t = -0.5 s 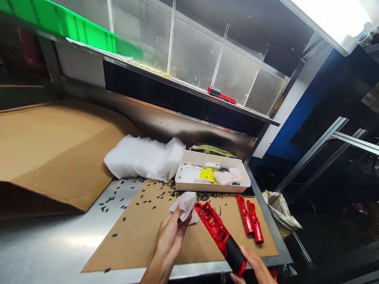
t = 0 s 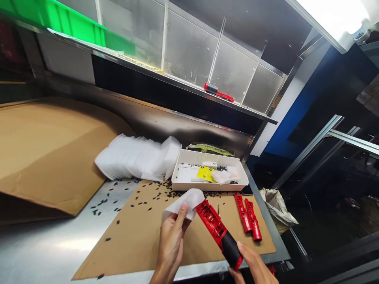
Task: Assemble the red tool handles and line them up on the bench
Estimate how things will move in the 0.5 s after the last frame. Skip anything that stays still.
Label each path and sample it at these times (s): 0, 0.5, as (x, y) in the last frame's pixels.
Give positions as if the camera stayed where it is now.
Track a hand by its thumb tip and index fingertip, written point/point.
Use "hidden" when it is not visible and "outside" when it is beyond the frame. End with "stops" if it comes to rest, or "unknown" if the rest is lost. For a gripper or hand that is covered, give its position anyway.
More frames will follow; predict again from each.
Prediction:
white foam sleeve: (184, 204) (192, 204)
left hand: (187, 203)/(188, 199) (195, 219)/(197, 207)

